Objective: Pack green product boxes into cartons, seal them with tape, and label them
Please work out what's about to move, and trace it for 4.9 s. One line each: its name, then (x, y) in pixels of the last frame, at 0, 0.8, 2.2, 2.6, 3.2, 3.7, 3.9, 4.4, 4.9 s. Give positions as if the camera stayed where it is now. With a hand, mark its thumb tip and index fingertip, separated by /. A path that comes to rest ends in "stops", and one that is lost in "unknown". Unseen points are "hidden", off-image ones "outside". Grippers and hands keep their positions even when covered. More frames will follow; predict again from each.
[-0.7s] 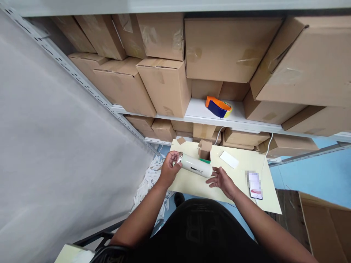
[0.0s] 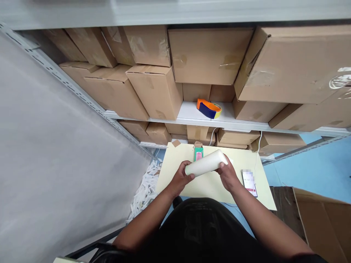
white tumbler with steel rim: (206, 164) (213, 170) (191, 168) (200, 169) (198, 168) (194, 169) (203, 175) (217, 171) (227, 173)
left hand: (195, 175)/(191, 165) (214, 171)/(206, 157) (191, 168)/(190, 157) (202, 185)/(201, 160) (199, 167)/(196, 157) (195, 167)/(195, 160) (204, 175)/(205, 167) (222, 175)/(219, 159) (207, 153)/(207, 154)
right hand: (221, 162)/(216, 154) (220, 186)/(214, 171) (192, 189)/(197, 174) (196, 185)/(202, 168) (200, 182)/(202, 170) (194, 184)/(198, 167) (198, 183)/(204, 169) (230, 174)/(225, 163) (228, 168)/(229, 159)

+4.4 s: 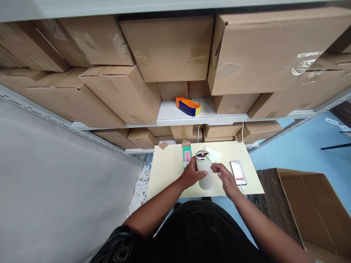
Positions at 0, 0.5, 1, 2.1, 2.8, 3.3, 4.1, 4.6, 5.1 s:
white tumbler with steel rim: (204, 170) (215, 169) (227, 179) (200, 162) (197, 161) (195, 161) hidden hidden hidden
green product box: (187, 156) (187, 156) (188, 159) (197, 163) (196, 161) (195, 161) (196, 160) (196, 161) (196, 164)
left hand: (209, 174)/(205, 157) (194, 152)/(195, 153) (186, 146)/(183, 148) (194, 168)/(192, 171) (191, 167)/(189, 170) (189, 167)/(187, 170) (192, 155)/(192, 150) (193, 167)/(196, 164) (198, 174)/(191, 161)
right hand: (216, 172)/(212, 161) (216, 164)/(216, 155) (229, 172)/(233, 165) (198, 166)/(201, 156) (197, 164)/(198, 160) (195, 164)/(197, 157) (200, 166)/(198, 162) (200, 166)/(198, 165) (199, 171)/(197, 161)

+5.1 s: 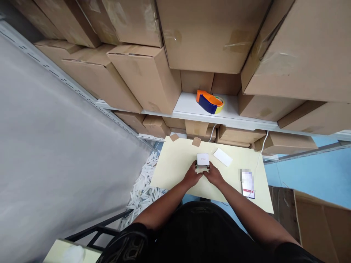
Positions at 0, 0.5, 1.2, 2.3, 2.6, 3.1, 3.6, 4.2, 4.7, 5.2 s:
green product box: (202, 163) (176, 145) (178, 142) stops
orange and blue tape dispenser: (210, 102) (210, 102) (211, 103) (218, 170) stops
left hand: (203, 174)/(199, 159) (175, 152)/(174, 143) (163, 168)/(165, 167) (190, 194)/(191, 192) (180, 218)/(180, 214) outside outside outside unknown
right hand: (205, 172)/(204, 161) (178, 154)/(177, 143) (211, 112)/(216, 109) (229, 189)/(228, 184) (209, 187)/(208, 184) (185, 225)/(186, 217) outside outside unknown

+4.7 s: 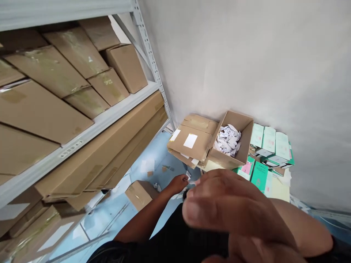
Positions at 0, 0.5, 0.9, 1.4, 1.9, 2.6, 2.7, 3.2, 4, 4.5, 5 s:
brown carton with white labels: (192, 139) (192, 139) (193, 138) (192, 138) (189, 131) (213, 140) (232, 151) (336, 251) outside outside outside

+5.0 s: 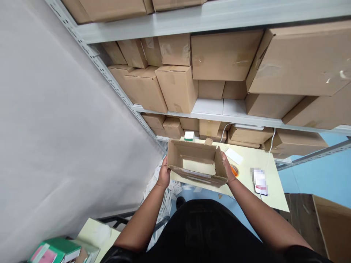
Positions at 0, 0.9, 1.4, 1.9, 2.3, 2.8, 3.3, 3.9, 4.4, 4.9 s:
orange and blue tape dispenser: (234, 171) (234, 171) (234, 171) (234, 171) (234, 171) (234, 171) (234, 171) (228, 168) (199, 161) (190, 164)
brown carton with white labels: (196, 163) (196, 160) (198, 160) (196, 164) (196, 164) (197, 165) (196, 170) (197, 171) (190, 173) (189, 174)
left hand: (171, 163)/(173, 154) (181, 160)/(178, 143) (184, 163)/(180, 143) (179, 158)/(184, 149) (177, 155)/(184, 151) (183, 158)/(185, 152) (183, 164)/(185, 159) (186, 168)/(190, 164) (182, 156)/(188, 162) (181, 160)/(182, 163)
right hand: (221, 157)/(215, 150) (220, 162)/(218, 155) (214, 163)/(215, 157) (223, 175)/(218, 164) (222, 166)/(220, 164) (217, 166)/(219, 162) (214, 169)/(218, 162) (229, 173)/(229, 173) (200, 159)/(208, 166) (190, 161)/(198, 167)

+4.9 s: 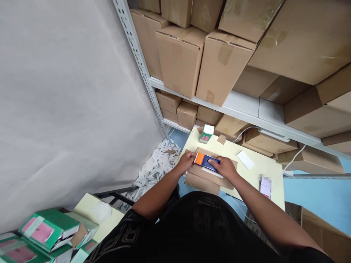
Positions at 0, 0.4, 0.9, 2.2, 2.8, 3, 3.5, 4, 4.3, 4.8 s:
orange and blue tape dispenser: (207, 161) (209, 161) (210, 162) hidden (238, 183) (238, 183) (240, 184) (239, 183) (238, 184) (243, 186)
brown carton with white labels: (207, 174) (207, 174) (214, 174) (224, 171) (227, 170) (227, 169) (227, 170) (227, 171) (228, 171) (231, 172)
left hand: (197, 155)/(197, 159) (190, 152)/(191, 155) (195, 162)/(197, 156) (200, 172)/(203, 153) (200, 169)/(201, 151) (200, 169)/(201, 151) unknown

